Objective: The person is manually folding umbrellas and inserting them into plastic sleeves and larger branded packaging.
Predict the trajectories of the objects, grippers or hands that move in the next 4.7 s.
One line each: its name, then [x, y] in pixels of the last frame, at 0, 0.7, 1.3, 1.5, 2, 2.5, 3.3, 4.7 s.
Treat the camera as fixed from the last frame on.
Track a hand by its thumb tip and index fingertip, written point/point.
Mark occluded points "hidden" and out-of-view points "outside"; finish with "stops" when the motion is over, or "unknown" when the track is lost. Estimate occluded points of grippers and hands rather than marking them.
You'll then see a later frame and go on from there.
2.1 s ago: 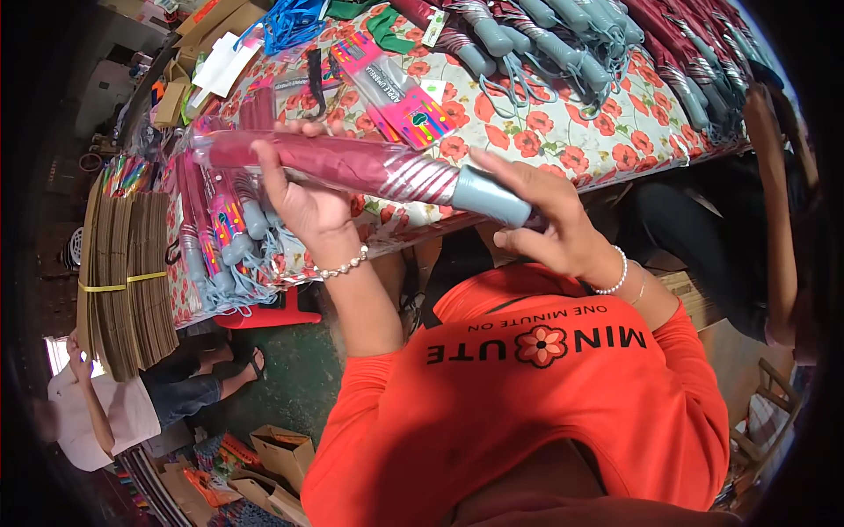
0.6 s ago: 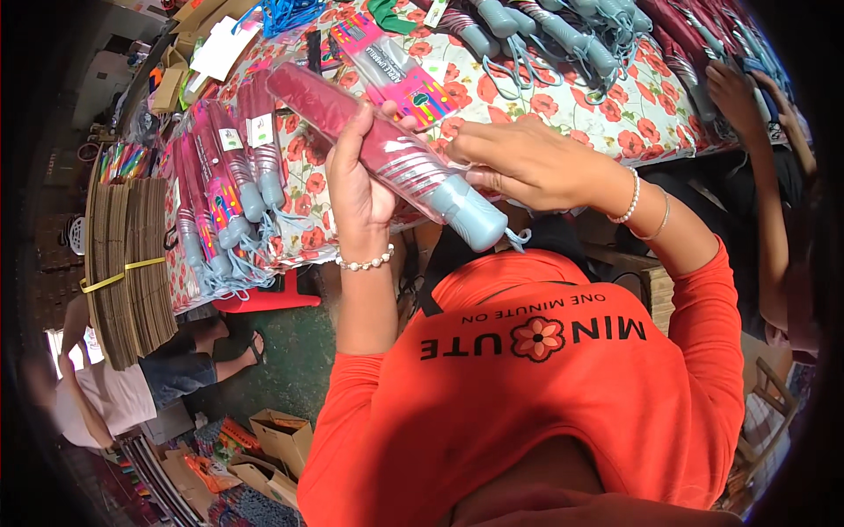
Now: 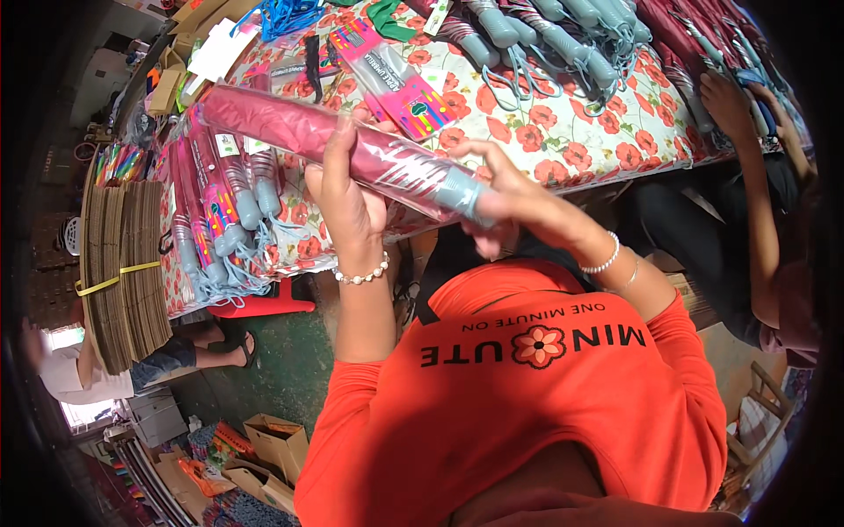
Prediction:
maroon umbrella in pink printed plastic sleeve: [350, 149] [334, 143] [267, 155] [245, 160] [264, 140] [390, 96] [370, 37] outside
left hand: [341, 127]/[343, 112] [321, 129]/[355, 107] [308, 149]/[277, 103] [319, 163]/[294, 129] [381, 163]/[344, 132] [419, 199]/[394, 153] [342, 178]/[364, 135] [330, 134]/[344, 101]
right hand: [483, 206]/[459, 173] [460, 236]/[444, 171] [483, 173]/[451, 163] [451, 184]/[457, 178] [422, 153]/[406, 84] [357, 45]/[352, 34] [462, 25]/outside [365, 22]/outside

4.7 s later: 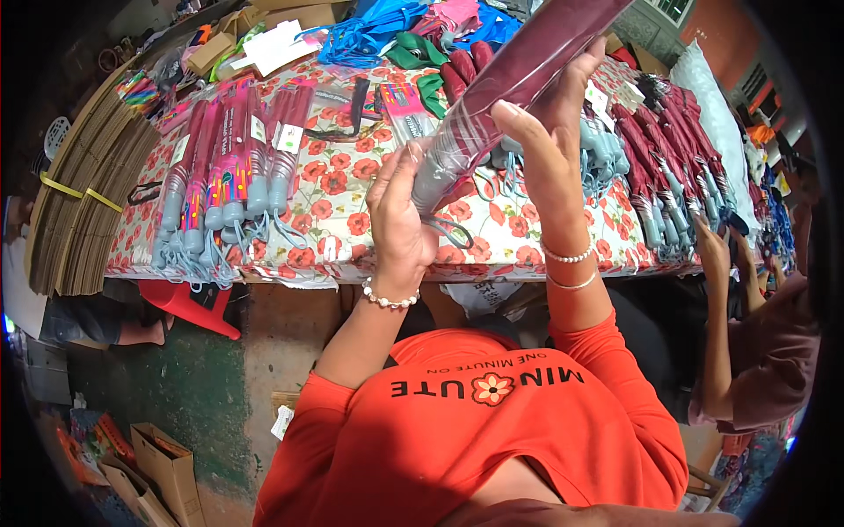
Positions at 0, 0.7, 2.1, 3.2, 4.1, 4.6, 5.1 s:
maroon umbrella in pink printed plastic sleeve: [514, 82] [373, 169] [392, 187] [349, 198] [309, 132] [311, 153] [343, 177]
left hand: [410, 155]/[424, 138] [322, 108]/[347, 51] [330, 156]/[351, 147] [319, 170]/[329, 145] [363, 158]/[350, 128] [314, 121]/[309, 102] [297, 125]/[305, 125]
right hand: [510, 97]/[571, 28] [434, 238]/[396, 215] [499, 231]/[516, 187] [468, 246]/[449, 224] [421, 229]/[416, 192] [385, 252]/[373, 204] [439, 233]/[443, 186]

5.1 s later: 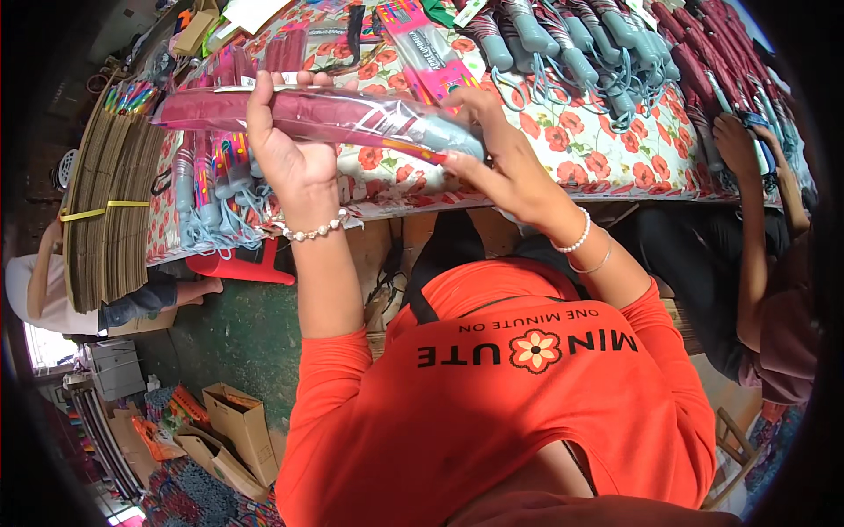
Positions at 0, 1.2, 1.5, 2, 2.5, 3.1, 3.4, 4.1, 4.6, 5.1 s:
maroon umbrella in pink printed plastic sleeve: [323, 116] [284, 142] [284, 146] [274, 154] [350, 118] [370, 118] [359, 128] [376, 123] [361, 116] [374, 112]
left hand: [260, 78]/[272, 75] [213, 134]/[227, 97] [204, 139]/[215, 95] [201, 137]/[221, 80] [301, 74]/[322, 57] [319, 79]/[350, 62] [307, 86]/[337, 59] [298, 100]/[334, 56] [282, 91]/[330, 46] [293, 85]/[334, 60]
right hand: [453, 157]/[448, 101] [452, 190]/[429, 142] [449, 202]/[431, 181] [484, 185]/[456, 154] [467, 173]/[440, 119] [464, 158]/[438, 161] [478, 156]/[460, 150] [477, 178]/[467, 155] [491, 189]/[486, 136] [484, 183]/[491, 130]

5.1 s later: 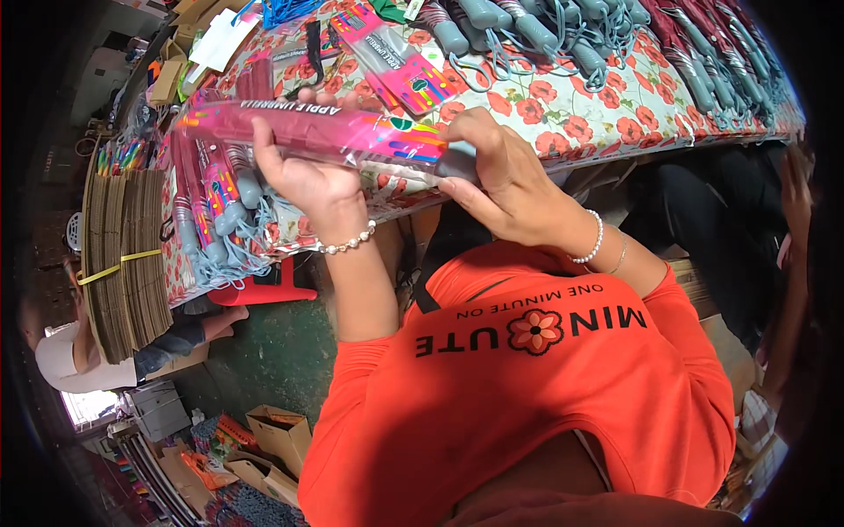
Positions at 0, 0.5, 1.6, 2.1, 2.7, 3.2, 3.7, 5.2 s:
maroon umbrella in pink printed plastic sleeve: [330, 134] [275, 173] [237, 248] [253, 198] [262, 193] [247, 110] [294, 118] [277, 71]
left hand: [253, 127]/[286, 93] [224, 189]/[214, 136] [232, 320]/[141, 224] [316, 195]/[264, 120] [331, 178]/[296, 103] [268, 90]/[258, 78] [211, 89]/[245, 58] [293, 75]/[289, 69]
right hand: [452, 177]/[442, 125] [438, 134]/[439, 125] [440, 145]/[398, 165] [388, 144]/[391, 158] [402, 141]/[411, 131] [368, 166]/[363, 128] [408, 133]/[384, 129] [407, 175]/[382, 124]

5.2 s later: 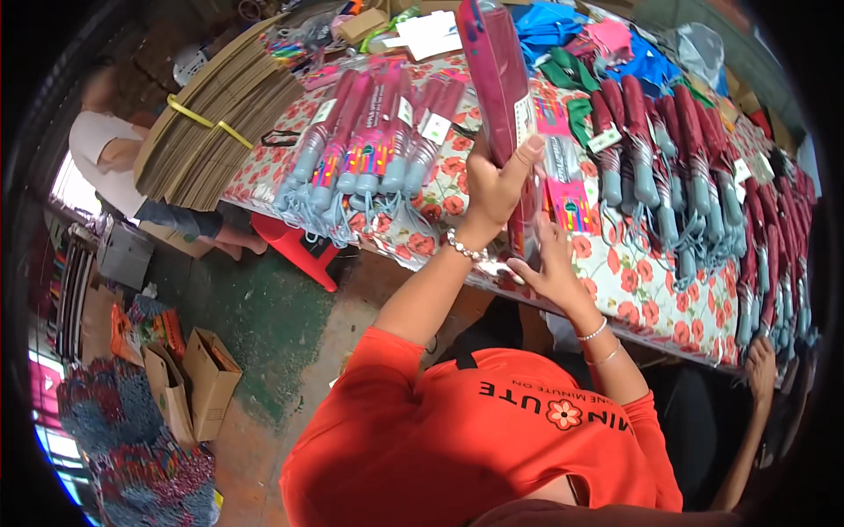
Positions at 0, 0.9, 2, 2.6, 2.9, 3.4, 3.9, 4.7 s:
maroon umbrella in pink printed plastic sleeve: [505, 119] [364, 128] [384, 129] stops
left hand: [530, 141]/[523, 130] [359, 138]/[354, 105] [545, 229]/[556, 219] [517, 216]/[532, 203] [491, 235]/[507, 222] [551, 391]/[558, 392] [571, 444]/[564, 422] [544, 392]/[541, 392]
right hand: [520, 266]/[534, 217] [549, 226]/[539, 204] [595, 307]/[588, 293] [594, 295]/[587, 283] [579, 324]/[570, 314] [579, 442]/[583, 434] [567, 469]/[571, 464] [558, 409]/[552, 405]

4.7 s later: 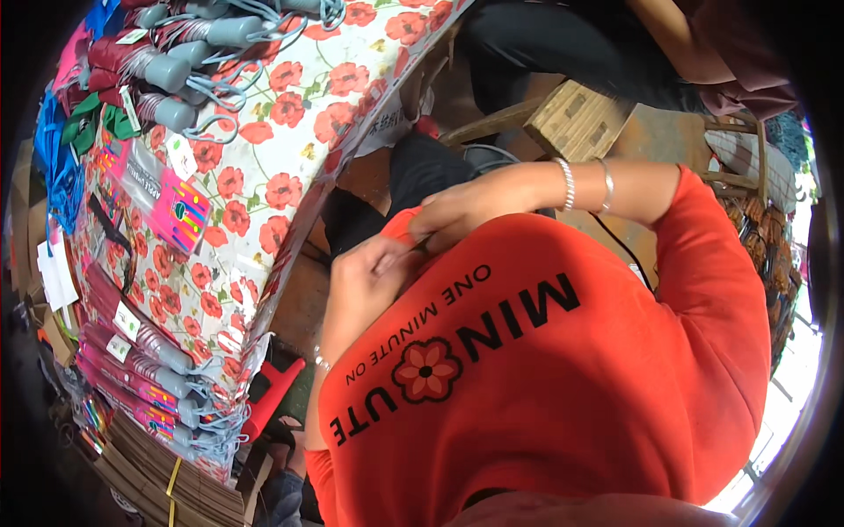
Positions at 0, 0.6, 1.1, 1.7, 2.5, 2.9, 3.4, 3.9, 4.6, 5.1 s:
maroon folded umbrella with grey handle: [121, 58] [121, 58] [121, 58] [121, 58] [103, 129] [177, 323] [190, 229] [275, 177] [239, 233] [228, 207]
left hand: [408, 268]/[408, 271] [403, 267]/[404, 256] [411, 255]/[416, 238] [276, 279]/[272, 261] [190, 226]/[168, 213] [124, 423]/[86, 402] [254, 449]/[218, 449] [392, 367]/[358, 390] [391, 363]/[373, 388] [382, 372]/[370, 387]
right hand: [441, 241]/[434, 244] [434, 144]/[405, 140] [394, 156]/[369, 160] [171, 149]/[139, 147] [131, 113]/[106, 145] [372, 207]/[251, 179] [247, 265]/[162, 289] [320, 186]/[260, 198] [257, 227]/[202, 247] [260, 230]/[203, 233]

